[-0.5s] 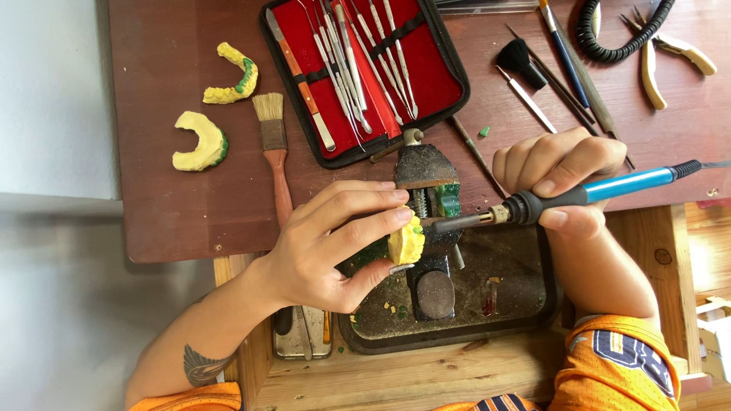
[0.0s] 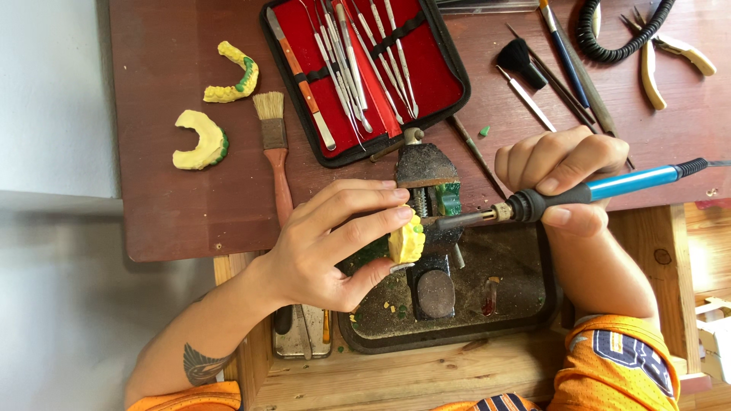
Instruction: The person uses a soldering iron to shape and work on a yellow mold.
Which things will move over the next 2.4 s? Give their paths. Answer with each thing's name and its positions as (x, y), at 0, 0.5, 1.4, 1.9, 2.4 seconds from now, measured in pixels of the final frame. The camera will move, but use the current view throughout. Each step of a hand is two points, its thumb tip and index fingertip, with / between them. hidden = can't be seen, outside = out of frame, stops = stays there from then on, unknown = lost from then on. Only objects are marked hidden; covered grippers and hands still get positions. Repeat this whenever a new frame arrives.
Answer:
blue soldering iron: (573, 194) (581, 182) (596, 148) stops
left hand: (393, 251)/(406, 217) (394, 253)/(406, 217) (397, 242)/(410, 229) (393, 237)/(408, 228) (395, 242)/(405, 234)
right hand: (547, 215)/(550, 190) (563, 199)/(561, 174) (579, 157)/(574, 141) (577, 152)/(574, 138) (574, 151)/(572, 140)

